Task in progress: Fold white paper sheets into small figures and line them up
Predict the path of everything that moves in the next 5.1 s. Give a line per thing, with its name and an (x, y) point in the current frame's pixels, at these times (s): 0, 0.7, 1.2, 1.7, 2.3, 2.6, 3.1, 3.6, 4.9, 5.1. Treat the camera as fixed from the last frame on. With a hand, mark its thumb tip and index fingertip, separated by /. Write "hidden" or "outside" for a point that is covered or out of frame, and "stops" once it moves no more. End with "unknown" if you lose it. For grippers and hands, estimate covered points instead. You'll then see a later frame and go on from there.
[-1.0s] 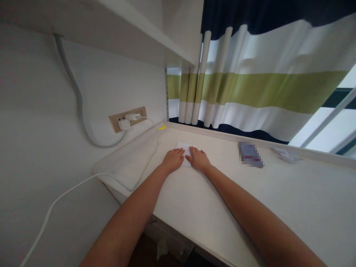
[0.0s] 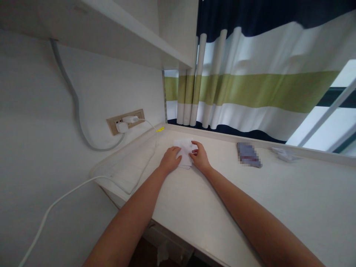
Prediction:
white paper sheet: (186, 151) (247, 158) (325, 213) (338, 233) outside outside outside (353, 242) (346, 230) (350, 233)
left hand: (180, 155)/(181, 148) (217, 154)/(212, 158) (257, 176)/(253, 170) (254, 178)/(254, 176) (278, 191)/(267, 185) (276, 191)/(265, 187) (273, 191)/(263, 190) (267, 186)/(257, 186) (266, 181)/(257, 181) (265, 180)/(256, 180)
right hand: (191, 154)/(191, 142) (236, 157)/(241, 161) (294, 188)/(286, 181) (299, 194)/(286, 188) (286, 195)/(277, 184) (292, 195)/(287, 195) (290, 195)/(287, 195) (290, 192)/(285, 192) (282, 196)/(280, 197) (282, 197)/(282, 199)

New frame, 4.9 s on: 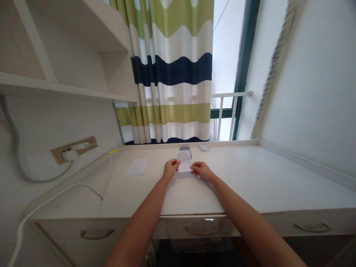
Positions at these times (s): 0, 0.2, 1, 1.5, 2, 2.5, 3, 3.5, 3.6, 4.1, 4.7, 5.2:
white paper sheet: (185, 162) (185, 163) (187, 165) stops
left hand: (182, 162)/(180, 165) (181, 161)/(180, 164) (184, 164)/(182, 166) (185, 165)/(183, 167) (185, 166)/(183, 168) (185, 167)/(183, 169) (187, 167)/(183, 169) (186, 167)/(183, 169) (185, 166)/(183, 168) (185, 163)/(183, 164) (182, 164)/(186, 164) (187, 167)/(186, 161)
right hand: (190, 167)/(192, 169) (189, 167)/(192, 169) (192, 164)/(194, 165) (192, 163)/(193, 164) (193, 162)/(194, 163) (195, 160)/(195, 160) (196, 159)/(195, 159) (196, 158)/(196, 158) (195, 160)/(194, 158) (192, 164)/(192, 163) stops

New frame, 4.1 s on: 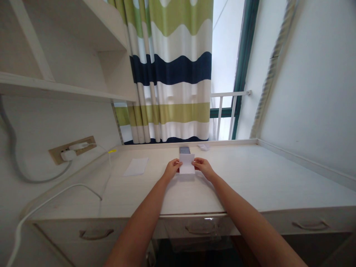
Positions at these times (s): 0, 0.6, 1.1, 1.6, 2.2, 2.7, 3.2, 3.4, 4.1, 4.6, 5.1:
white paper sheet: (187, 165) (187, 166) (187, 167) (187, 169) (187, 169) (188, 170) (188, 171) (189, 172) (188, 170) (188, 169) (186, 166)
left hand: (184, 163)/(182, 164) (182, 164)/(185, 164) (186, 167)/(185, 161) (186, 165)/(185, 167) (186, 166)/(185, 167) (187, 166)/(186, 168) (188, 166)/(187, 170) (187, 165)/(187, 171) (186, 164)/(186, 168) (185, 165)/(185, 167) (182, 164)/(182, 162)

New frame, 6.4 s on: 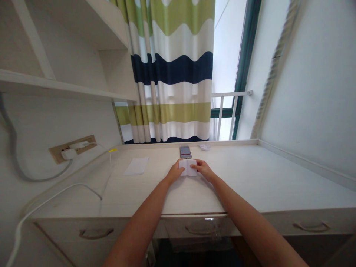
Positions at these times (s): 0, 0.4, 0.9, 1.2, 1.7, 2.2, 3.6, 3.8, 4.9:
left hand: (184, 168)/(186, 163) (185, 166)/(185, 163) (185, 164)/(184, 164) (185, 164)/(184, 164) (183, 163)/(182, 165) (181, 162)/(180, 163) (186, 165)/(185, 160) (187, 166)/(185, 160) (191, 170)/(190, 164)
right hand: (191, 166)/(189, 164) (191, 165)/(190, 164) (190, 166)/(189, 166) (189, 167)/(189, 167) (189, 165)/(188, 166) (188, 167)/(182, 162) (186, 168)/(184, 161) (188, 164)/(187, 159) (190, 162)/(190, 163)

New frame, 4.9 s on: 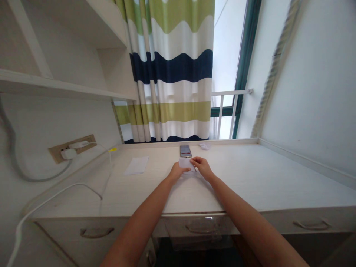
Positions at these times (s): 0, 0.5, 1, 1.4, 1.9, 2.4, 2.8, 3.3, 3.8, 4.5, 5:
white paper sheet: (186, 165) (187, 165) (188, 165) (187, 166) (187, 166) (185, 164) (184, 163) (189, 168) (190, 169) stops

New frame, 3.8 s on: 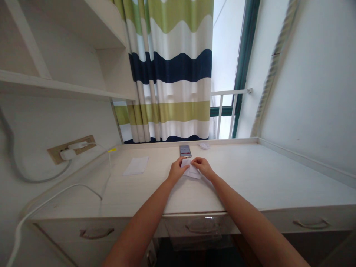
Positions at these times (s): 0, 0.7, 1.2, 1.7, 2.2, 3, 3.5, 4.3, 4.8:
left hand: (190, 166)/(188, 161) (189, 164)/(190, 162) (189, 164)/(190, 162) (188, 160)/(190, 162) (190, 166)/(191, 168) (190, 168)/(188, 171) stops

